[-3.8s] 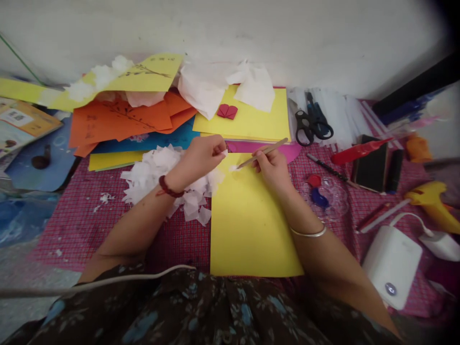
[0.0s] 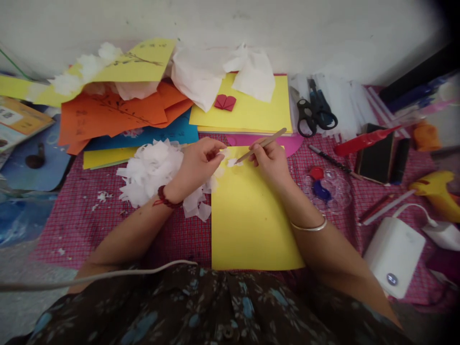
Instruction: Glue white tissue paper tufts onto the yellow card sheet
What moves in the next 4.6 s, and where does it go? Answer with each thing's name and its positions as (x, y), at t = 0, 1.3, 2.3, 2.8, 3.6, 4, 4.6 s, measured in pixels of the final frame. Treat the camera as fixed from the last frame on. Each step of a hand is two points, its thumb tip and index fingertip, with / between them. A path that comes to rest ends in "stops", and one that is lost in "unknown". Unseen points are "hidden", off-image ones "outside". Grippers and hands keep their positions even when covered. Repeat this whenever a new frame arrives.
wooden craft stick: (261, 147) (260, 148) (262, 147) (265, 146) (269, 144) (268, 142) (275, 143)
small white tissue piece: (225, 153) (239, 166) (236, 162) stops
small white tissue piece: hidden hidden hidden (214, 169) (224, 150) (240, 159) (242, 167)
left hand: (221, 156)/(226, 153) (235, 171)/(234, 175) (219, 159)/(225, 158) (209, 174)/(220, 167) (224, 147)/(225, 154) (234, 155)/(235, 161) (237, 164)/(236, 169)
right hand: (252, 143)/(251, 149) (249, 147)/(248, 152) (254, 141)/(255, 148) (257, 140)/(256, 148) (260, 138)/(260, 146) (254, 138)/(256, 147) (267, 135)/(264, 146)

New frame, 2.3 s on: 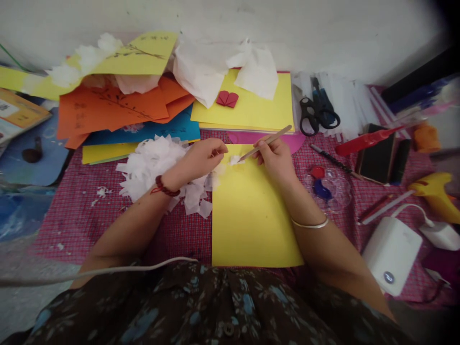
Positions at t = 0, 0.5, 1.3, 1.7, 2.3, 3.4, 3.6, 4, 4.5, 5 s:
wooden craft stick: (264, 145) (267, 144) (271, 142) (270, 140) (278, 141) (271, 145) (268, 144) (273, 143) (276, 142) (277, 143)
small white tissue piece: hidden (216, 167) (226, 147) (242, 157) (243, 165) stops
left hand: (220, 156)/(226, 155) (210, 172)/(221, 165) (226, 145)/(227, 151) (236, 153)/(237, 159) (239, 162)/(238, 167) (233, 160)/(237, 164) (229, 160)/(239, 161) (223, 144)/(226, 146) (236, 135)/(227, 142) (236, 135)/(233, 143)
right hand: (256, 139)/(257, 146) (259, 138)/(258, 146) (262, 136)/(263, 144) (257, 136)/(258, 145) (269, 133)/(267, 144) (265, 136)/(264, 146) (260, 138)/(260, 146) (267, 134)/(266, 144) (271, 133)/(270, 142) (272, 137)/(272, 143)

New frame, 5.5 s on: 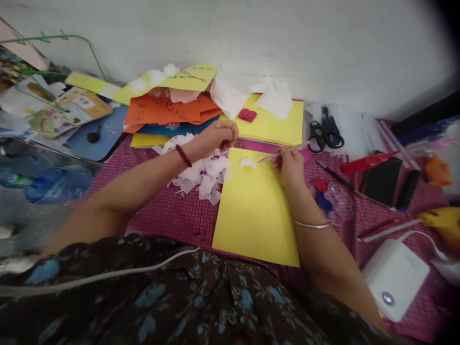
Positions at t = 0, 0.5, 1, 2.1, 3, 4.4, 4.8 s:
left hand: (232, 139)/(234, 140) (208, 180)/(210, 186) (216, 190)/(221, 194) (199, 172)/(204, 176) (200, 170)/(206, 175) (141, 140)/(98, 109) unknown

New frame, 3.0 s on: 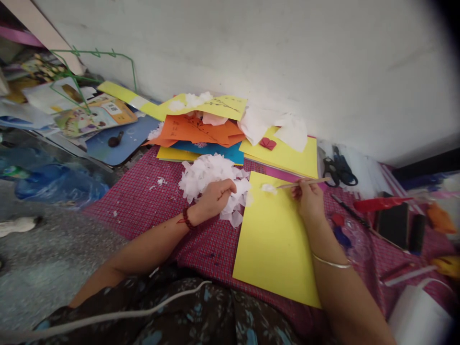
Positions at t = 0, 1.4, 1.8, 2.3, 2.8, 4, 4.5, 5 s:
left hand: (228, 191)/(233, 196) (183, 157)/(159, 127) unknown

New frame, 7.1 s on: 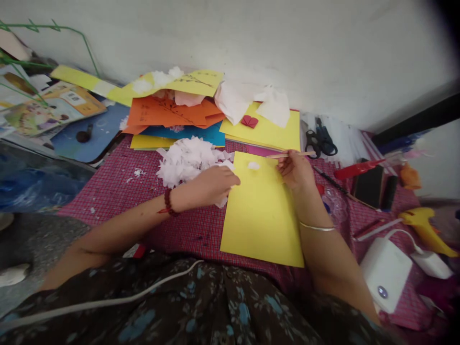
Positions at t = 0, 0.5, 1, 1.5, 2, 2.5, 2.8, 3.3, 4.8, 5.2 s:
wooden craft stick: (290, 155) (322, 149) (310, 155) (308, 173) (308, 188) (325, 163) (342, 160) (341, 186) (328, 199) (291, 191)
left hand: (231, 191)/(238, 190) (275, 218)/(277, 210) (279, 215)/(282, 208) (280, 212)/(286, 203) (277, 204)/(280, 205) (281, 202)/(281, 206) (319, 229)/(296, 215) (322, 231)/(286, 224) (218, 210)/(221, 213) (206, 213)/(195, 221)
right hand: (289, 146)/(288, 153) (326, 137)/(316, 144) (316, 150)/(307, 149) (312, 167)/(307, 167) (311, 188)/(307, 185) (337, 165)/(334, 162) (344, 173)/(362, 166) (350, 195)/(353, 195) (329, 196)/(317, 195) (294, 186)/(286, 190)

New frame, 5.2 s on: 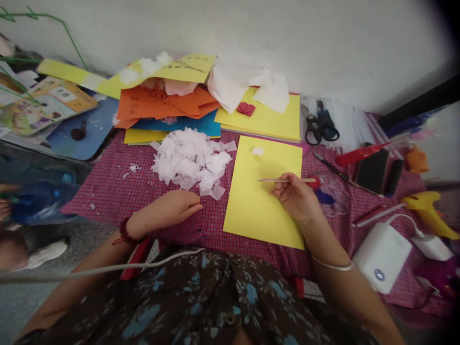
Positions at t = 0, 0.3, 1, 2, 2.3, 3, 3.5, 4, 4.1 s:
wooden craft stick: (287, 180) (287, 180) (288, 181) (321, 168) (303, 149) (289, 151) (292, 151) (311, 144) (309, 146)
small white tissue piece: (217, 193) (217, 193) (219, 189) (266, 155) (264, 157) (262, 155) (262, 155) hidden hidden
left hand: (202, 205)/(192, 214) (203, 197)/(200, 202) (214, 192)/(216, 194) (261, 150)/(262, 156) (257, 151)/(260, 156) (251, 144)/(260, 143) (251, 148)/(260, 145) (262, 154)/(265, 157) (262, 153)/(263, 156)
right hand: (291, 175)/(282, 179) (291, 175)/(283, 178) (290, 175)/(284, 178) (317, 162)/(306, 168) (298, 140)/(292, 149) (282, 145)/(278, 153) (289, 141)/(283, 151) (312, 133)/(304, 145) (306, 136)/(299, 147)

